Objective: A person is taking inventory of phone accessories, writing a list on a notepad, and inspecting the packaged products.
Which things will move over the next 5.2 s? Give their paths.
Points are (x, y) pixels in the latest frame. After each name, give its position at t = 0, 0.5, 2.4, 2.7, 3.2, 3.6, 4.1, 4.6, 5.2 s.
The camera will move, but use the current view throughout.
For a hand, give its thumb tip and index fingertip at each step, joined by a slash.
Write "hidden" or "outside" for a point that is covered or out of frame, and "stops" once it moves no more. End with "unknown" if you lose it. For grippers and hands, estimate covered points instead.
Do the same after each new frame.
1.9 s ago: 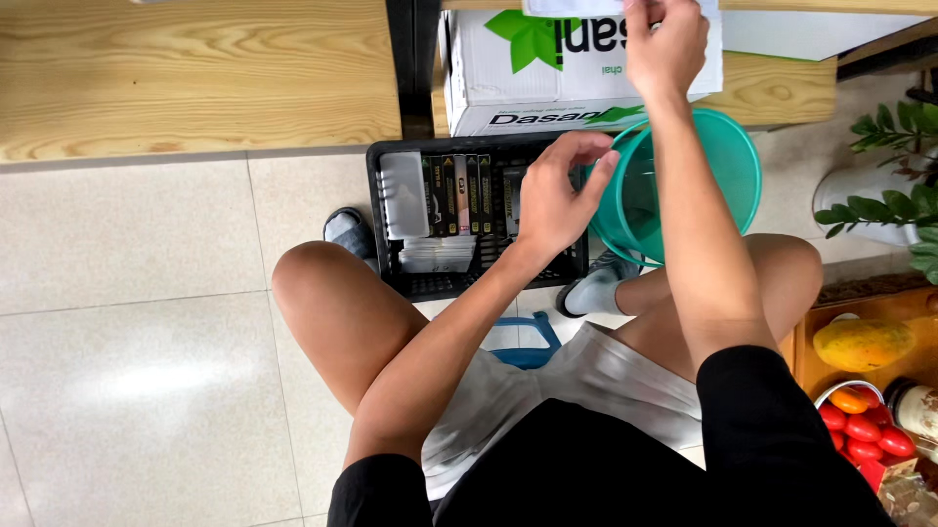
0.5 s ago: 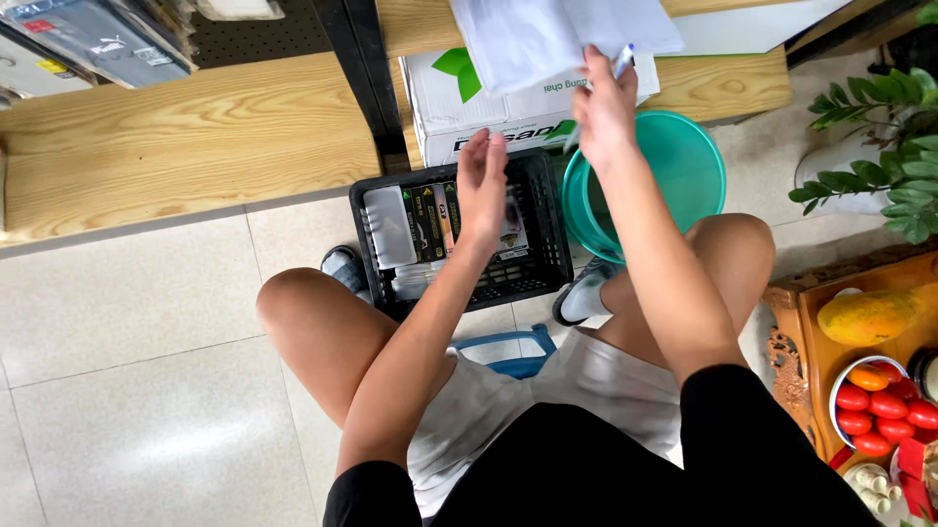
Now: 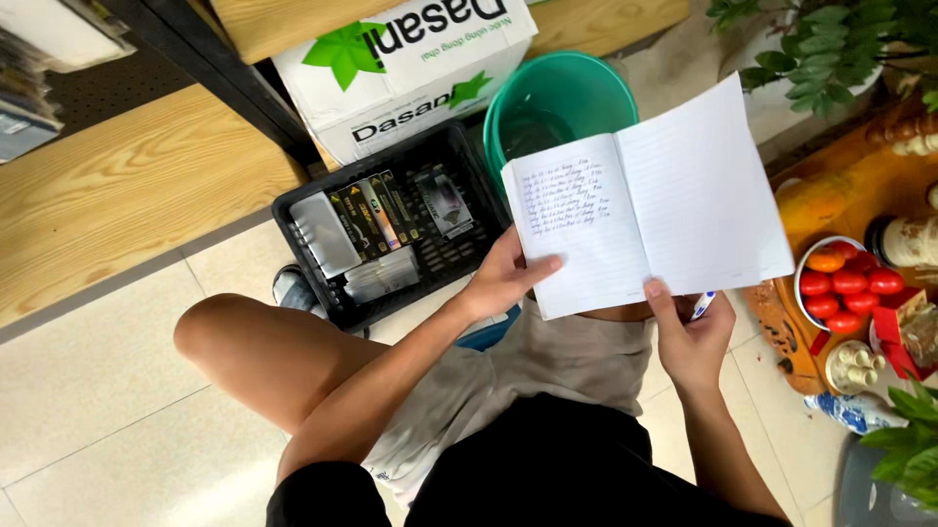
white lined notebook: (642, 205) (573, 214) (581, 196) stops
blue and white pen: (703, 303) (709, 305) (593, 235) stops
left hand: (558, 257)/(554, 224) (543, 238)/(542, 219) (545, 219)/(539, 183) stops
right hand: (651, 280)/(671, 301) (731, 275)/(680, 252) (551, 209)/(555, 212) stops

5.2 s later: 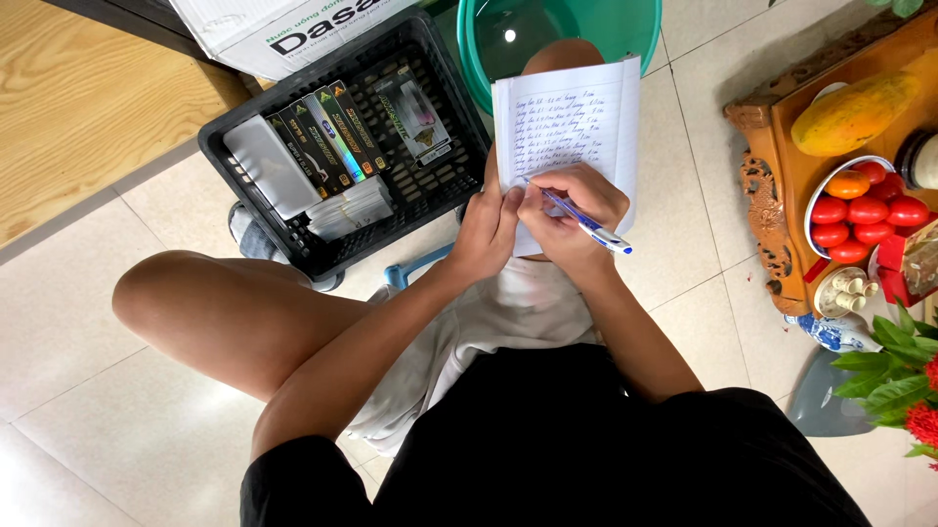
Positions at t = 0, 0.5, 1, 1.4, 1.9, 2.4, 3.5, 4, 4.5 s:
blue and white pen: (579, 218) (579, 219) (584, 216) (600, 213) (587, 218) (589, 218) (624, 207) (603, 214) (599, 212)
right hand: (526, 177)/(534, 181) (530, 176)/(535, 182) (536, 176)/(538, 181) (552, 179)/(553, 180) (540, 179)/(541, 181) (544, 176)/(544, 178) (566, 172)/(570, 172) (555, 178)/(557, 179) (552, 173)/(553, 174)

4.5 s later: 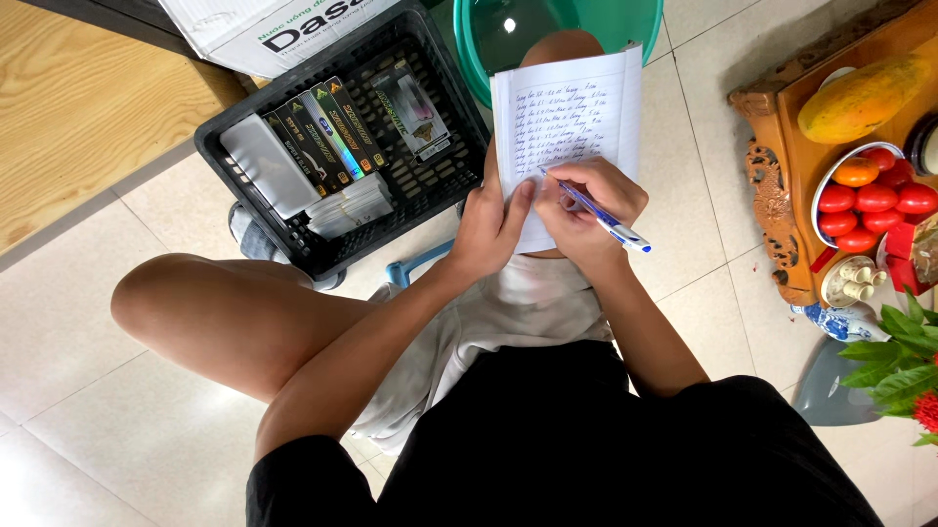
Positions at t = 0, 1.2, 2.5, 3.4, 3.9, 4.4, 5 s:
blue and white pen: (598, 211) (624, 207) (636, 211) (598, 215) (598, 213) (600, 214) (610, 217)
left hand: (528, 179)/(505, 118) (523, 180)/(501, 119) (537, 182)/(504, 219) stops
right hand: (549, 172)/(551, 173) (568, 173)/(572, 176) (579, 163)/(583, 167) (543, 170)/(551, 174) (543, 170)/(551, 175) (548, 172)/(555, 175) (556, 173)/(563, 176)

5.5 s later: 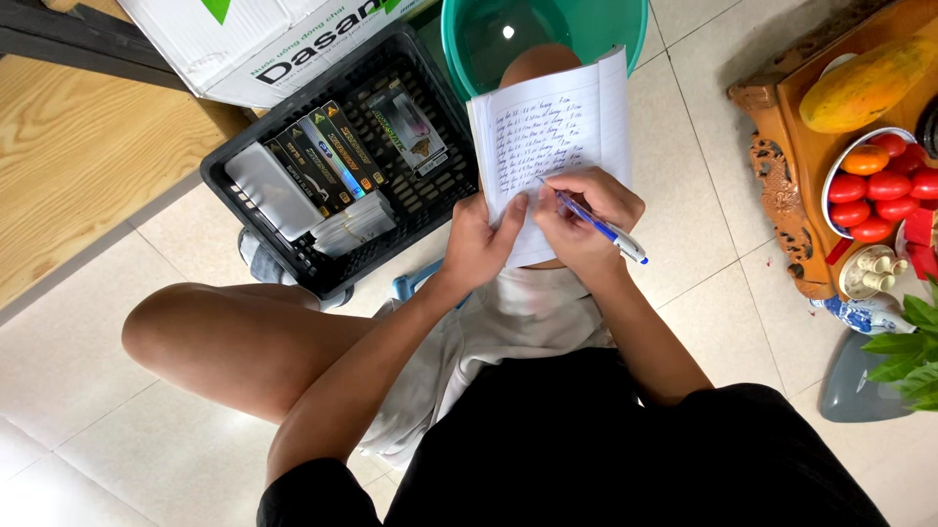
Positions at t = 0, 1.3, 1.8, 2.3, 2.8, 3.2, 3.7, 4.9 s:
blue and white pen: (594, 221) (599, 223) (602, 222) (598, 222) (597, 227) (594, 221) (607, 229) (747, 226)
left hand: (522, 192)/(498, 227) (522, 194)/(497, 228) (524, 194)/(498, 228) (523, 194)/(497, 228) (522, 194)/(499, 227) (522, 194)/(497, 227) (525, 192)/(500, 228) (496, 196)/(488, 215)
right hand: (541, 182)/(550, 184) (549, 182)/(555, 185) (554, 182)/(558, 187) (552, 181)/(555, 186) (544, 186)/(550, 188) (542, 182)/(550, 183) (559, 186)/(564, 189) (688, 181)/(695, 132)

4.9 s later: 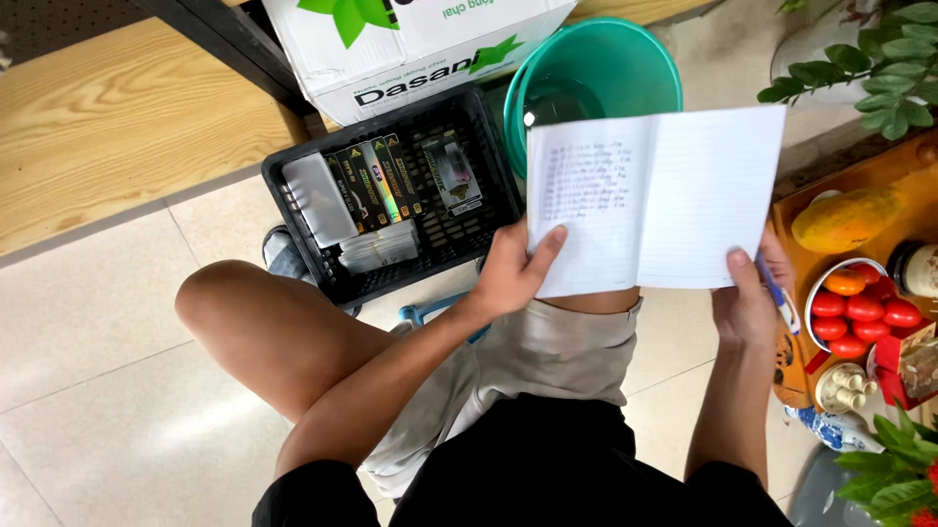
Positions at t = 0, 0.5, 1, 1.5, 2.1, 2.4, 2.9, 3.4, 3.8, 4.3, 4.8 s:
white lined notebook: (648, 202) (472, 16) outside outside outside outside outside hidden hidden hidden hidden
blue and white pen: (775, 293) (651, 25) outside (538, 85) outside hidden hidden hidden hidden hidden hidden
stack of white screen protector packets: (318, 199) (318, 199) (318, 199) (318, 199) (318, 199) (318, 199) (318, 199) (313, 200) (309, 204) (350, 189) (368, 136)
left hand: (559, 229)/(544, 247) (379, 122)/(378, 92) (444, 140)/(447, 131) (464, 141)/(462, 127) (496, 160)/(490, 140) (487, 160)/(483, 140) (463, 156)/(465, 138) (459, 189)/(457, 164) (456, 186)/(460, 161) (465, 180)/(458, 158) (375, 127)/(310, 117)
right hand: (729, 246)/(735, 210) outside outside (545, 46)/(518, 71) outside unknown

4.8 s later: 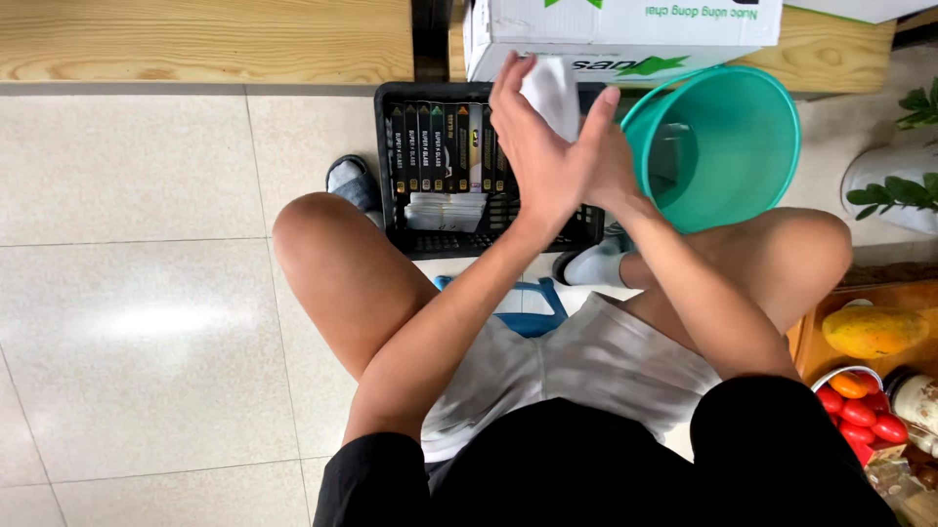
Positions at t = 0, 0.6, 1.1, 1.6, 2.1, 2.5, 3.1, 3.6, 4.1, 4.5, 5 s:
stack of white screen protector packets: (551, 100) (616, 98) (648, 93) (659, 80) stops
left hand: (609, 94)/(532, 60) (626, 84)/(585, 70) (661, 105)/(623, 66) (650, 90)/(632, 64) (632, 95)/(623, 72) stops
right hand: (566, 142)/(573, 142) (679, 144)/(657, 110) (724, 125)/(676, 87) (644, 125)/(643, 129) (647, 119)/(669, 79) (627, 140)/(647, 88) (650, 111)/(703, 49) (647, 114)/(676, 58) (638, 131)/(654, 72) (660, 115)/(671, 75) (650, 112)/(664, 81)

